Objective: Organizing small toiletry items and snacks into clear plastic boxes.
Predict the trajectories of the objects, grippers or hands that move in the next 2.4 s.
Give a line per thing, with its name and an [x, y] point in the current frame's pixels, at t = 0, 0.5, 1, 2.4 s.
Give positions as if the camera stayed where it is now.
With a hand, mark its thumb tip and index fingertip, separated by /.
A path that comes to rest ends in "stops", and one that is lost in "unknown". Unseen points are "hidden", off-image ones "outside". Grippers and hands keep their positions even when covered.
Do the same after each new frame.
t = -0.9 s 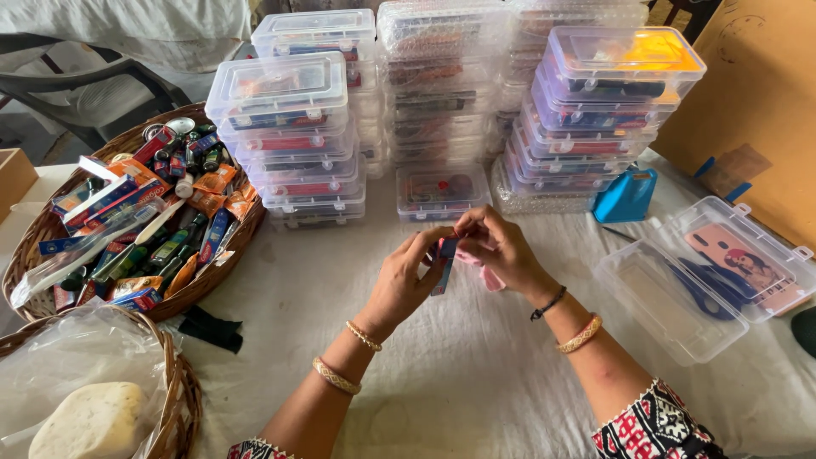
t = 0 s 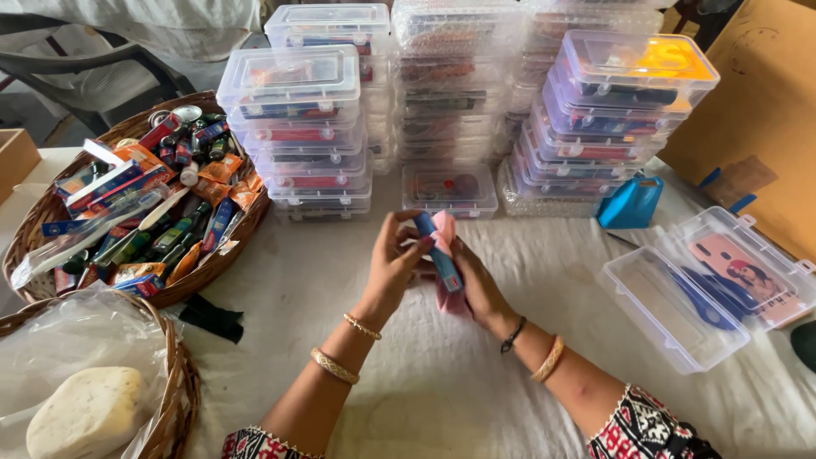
small blue toothpaste box: [437, 252] [367, 228] [367, 247] [360, 266]
pink cloth: [447, 261] [450, 240] [431, 263] [441, 275]
left hand: [430, 242]/[424, 216] [370, 225]/[372, 202] [366, 247]/[368, 220] [192, 213]/[173, 213]
right hand: [452, 238]/[427, 227] [448, 250]/[450, 224] [432, 279]/[421, 254] [442, 280]/[427, 259]

